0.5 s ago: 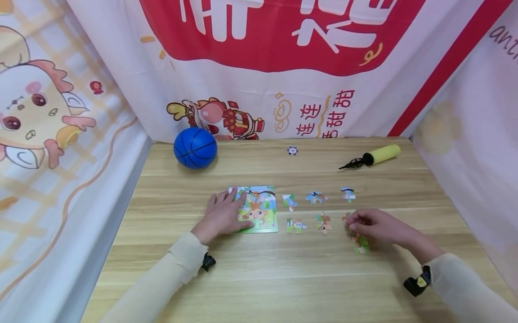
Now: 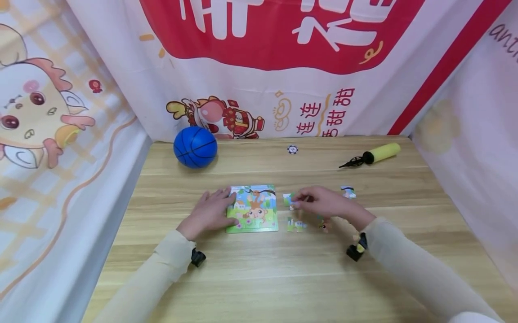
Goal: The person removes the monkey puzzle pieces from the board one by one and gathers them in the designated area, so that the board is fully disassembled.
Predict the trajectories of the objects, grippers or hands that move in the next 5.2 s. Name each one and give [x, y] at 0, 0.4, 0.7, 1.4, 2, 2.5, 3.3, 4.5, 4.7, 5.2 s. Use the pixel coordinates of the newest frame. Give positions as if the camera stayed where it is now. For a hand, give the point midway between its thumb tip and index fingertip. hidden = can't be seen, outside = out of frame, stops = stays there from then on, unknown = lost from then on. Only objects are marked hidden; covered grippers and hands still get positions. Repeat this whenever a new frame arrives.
green puzzle piece with monkey body: [254, 224] [254, 224] [252, 224] [251, 223] [309, 229] [329, 246] [330, 245] hidden hidden hidden
right hand: [290, 202] [255, 215] [251, 216] [252, 214] [309, 220] [328, 236] [327, 216] [232, 214] stops

